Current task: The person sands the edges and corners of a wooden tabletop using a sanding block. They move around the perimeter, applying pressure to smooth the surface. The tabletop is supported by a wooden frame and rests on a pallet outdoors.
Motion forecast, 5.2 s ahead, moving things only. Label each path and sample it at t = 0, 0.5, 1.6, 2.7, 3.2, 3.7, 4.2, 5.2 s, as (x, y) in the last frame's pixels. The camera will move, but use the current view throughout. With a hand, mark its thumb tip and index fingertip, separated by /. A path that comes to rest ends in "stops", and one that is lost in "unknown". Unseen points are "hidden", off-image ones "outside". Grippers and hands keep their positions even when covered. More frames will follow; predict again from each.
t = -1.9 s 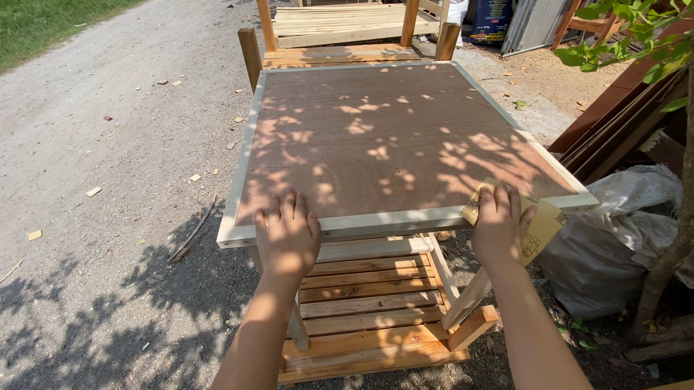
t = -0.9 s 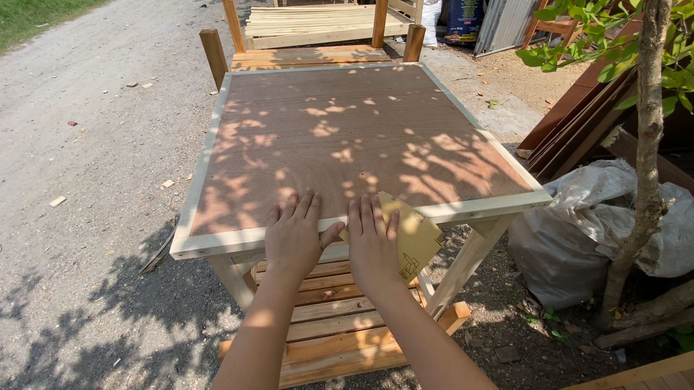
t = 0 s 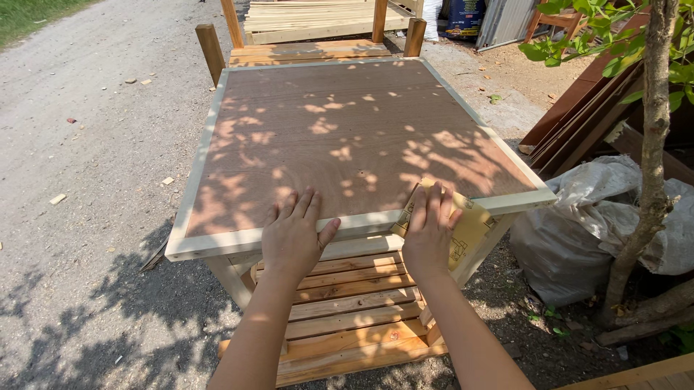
yellow sandpaper sheet: (448, 220) (367, 230) (531, 209) (457, 226) (391, 220) (334, 219) (218, 231) (293, 222)
left hand: (337, 220)/(316, 193) (318, 212)/(313, 193) (364, 214)/(341, 191) (403, 211)/(378, 187) (303, 214)/(289, 193) (150, 235)/(158, 218) (150, 249)/(136, 225) (153, 250)/(137, 227)
right hand: (415, 225)/(422, 190) (327, 242)/(326, 203) (477, 217)/(511, 179) (426, 239)/(423, 204) (364, 242)/(348, 210) (320, 263)/(282, 239) (206, 262)/(164, 248) (273, 261)/(241, 248)

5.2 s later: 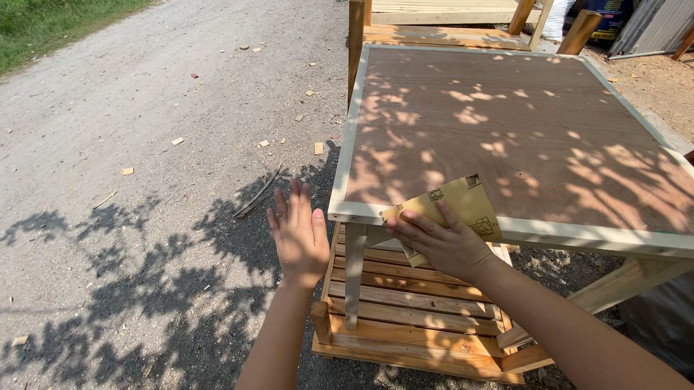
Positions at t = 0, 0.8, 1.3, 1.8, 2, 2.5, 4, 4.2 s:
yellow sandpaper sheet: (447, 216) (407, 205) (483, 217) (386, 204) (481, 208) (388, 205) (403, 209) (424, 208)
left hand: (318, 213)/(304, 187) (319, 208)/(302, 179) (323, 210)/(308, 181) (329, 212)/(314, 182) (343, 212)/(326, 183) (336, 214)/(318, 186) (348, 231)/(347, 226) (318, 230)/(309, 222)
right hand: (414, 251)/(388, 229) (381, 241)/(351, 222) (454, 262)/(428, 242) (368, 246)/(344, 225) (460, 260)/(426, 238) (363, 243)/(337, 222) (379, 231)/(369, 190) (398, 232)/(395, 191)

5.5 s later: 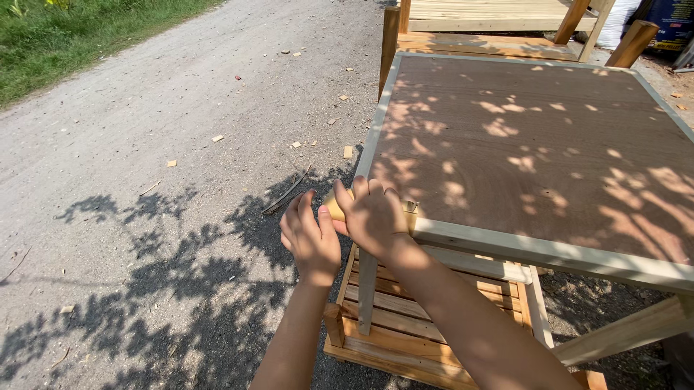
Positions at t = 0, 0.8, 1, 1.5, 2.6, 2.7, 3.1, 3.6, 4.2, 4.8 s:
yellow sandpaper sheet: (369, 210) (430, 222) (386, 220) (521, 243) (400, 217) (394, 217) (638, 264) (506, 238) (639, 262) outside
left hand: (324, 210)/(309, 193) (329, 187)/(359, 194) (331, 188)/(357, 189) (330, 188)/(348, 177) (337, 191)/(356, 189) (341, 191)/(354, 190) (397, 202)/(387, 180) (439, 210)/(432, 189) (476, 214)/(470, 199) (472, 215)/(466, 198)
right hand: (332, 227)/(340, 183) (383, 239)/(398, 189) (344, 230)/(359, 177) (468, 256)/(493, 198) (358, 239)/(377, 180) (359, 239)/(371, 181) (559, 275)/(600, 216) (456, 259)/(480, 204) (558, 276)/(589, 211) (658, 294)/outside

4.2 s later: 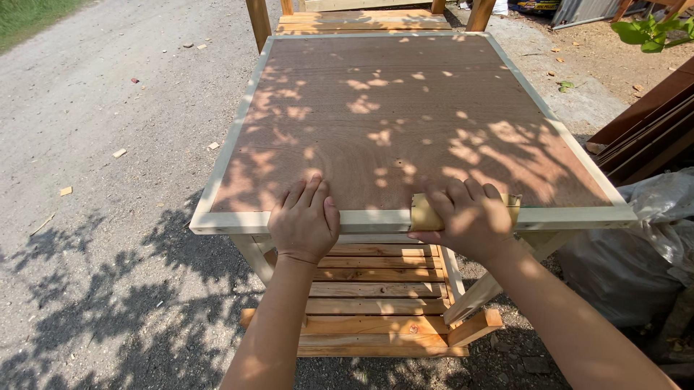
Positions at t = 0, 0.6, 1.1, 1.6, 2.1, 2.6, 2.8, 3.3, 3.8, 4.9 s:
yellow sandpaper sheet: (463, 213) (543, 212) (399, 212) (487, 212) (496, 213) (395, 213) (414, 213) (482, 211) (507, 211) (594, 206)
left hand: (327, 197)/(324, 183) (324, 199)/(322, 182) (320, 199)/(320, 182) (322, 199)/(320, 181) (317, 200)/(317, 183) (318, 198)/(317, 181) (317, 200)/(315, 183) (318, 196)/(316, 180) (316, 197)/(316, 182) (379, 195)/(370, 178)
right hand: (409, 239)/(421, 176) (488, 237)/(508, 176) (357, 240)/(366, 183) (434, 236)/(451, 183) (449, 237)/(459, 177) (354, 239)/(363, 182) (376, 239)/(383, 176) (431, 236)/(440, 183) (458, 237)/(473, 179) (540, 233)/(557, 177)

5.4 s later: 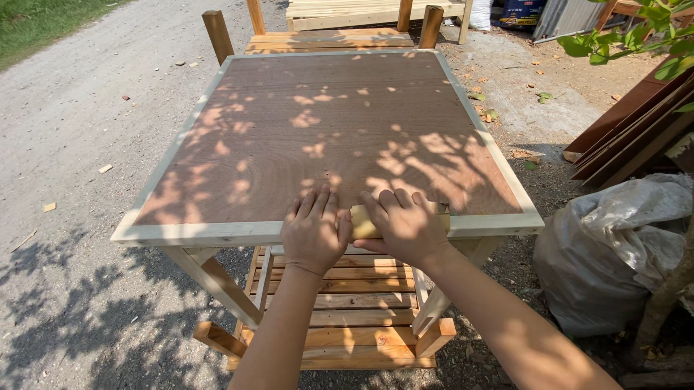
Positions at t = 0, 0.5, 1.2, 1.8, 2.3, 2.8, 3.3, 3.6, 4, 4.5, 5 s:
yellow sandpaper sheet: (399, 220) (484, 217) (503, 217) (326, 221) (395, 222) (378, 223) (319, 223) (364, 224) (294, 222) (350, 222) (225, 225)
left hand: (347, 212)/(334, 194) (370, 241)/(346, 199) (298, 207)/(297, 191) (253, 203)/(252, 183) (249, 245)/(227, 200) (242, 248)/(224, 202) (247, 248)/(225, 200) (247, 247)/(223, 199) (222, 218)/(217, 192) (168, 220)/(172, 202) (162, 222)/(165, 196)
right hand: (357, 243)/(367, 195) (440, 243)/(446, 192) (447, 241)/(462, 188) (289, 243)/(294, 196) (354, 243)/(367, 197) (339, 248)/(351, 197) (274, 251)/(288, 197) (319, 246)/(331, 196) (254, 248)/(262, 195) (306, 241)/(314, 193) (195, 242)/(192, 195)

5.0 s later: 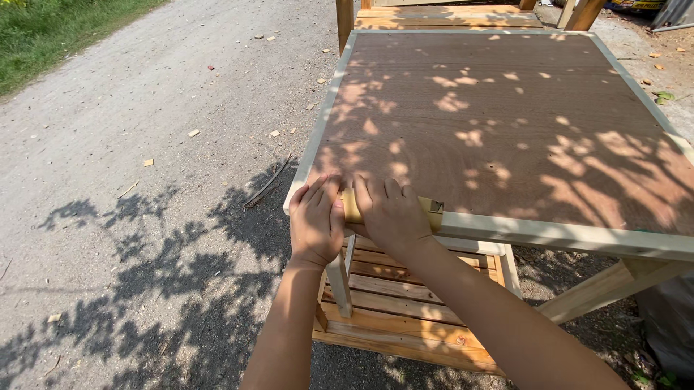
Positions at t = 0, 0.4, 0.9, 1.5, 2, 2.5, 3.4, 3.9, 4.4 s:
yellow sandpaper sheet: (390, 212) (551, 228) (422, 214) outside outside (677, 235) (638, 234) outside outside
left hand: (338, 202)/(339, 176) (343, 203)/(341, 178) (363, 209)/(350, 182) (543, 245)/(522, 198) (579, 250)/(551, 192) (583, 249)/(551, 192) (568, 215)/(549, 189) (538, 204)/(528, 186) (533, 204)/(522, 187)
right hand: (357, 225)/(362, 178) (491, 245)/(513, 193) (387, 235)/(397, 182) (660, 262)/(678, 201) (636, 255)/(652, 200) (628, 246)/(622, 208) (582, 252)/(594, 200) (656, 258)/(662, 200) (658, 261)/(663, 201)

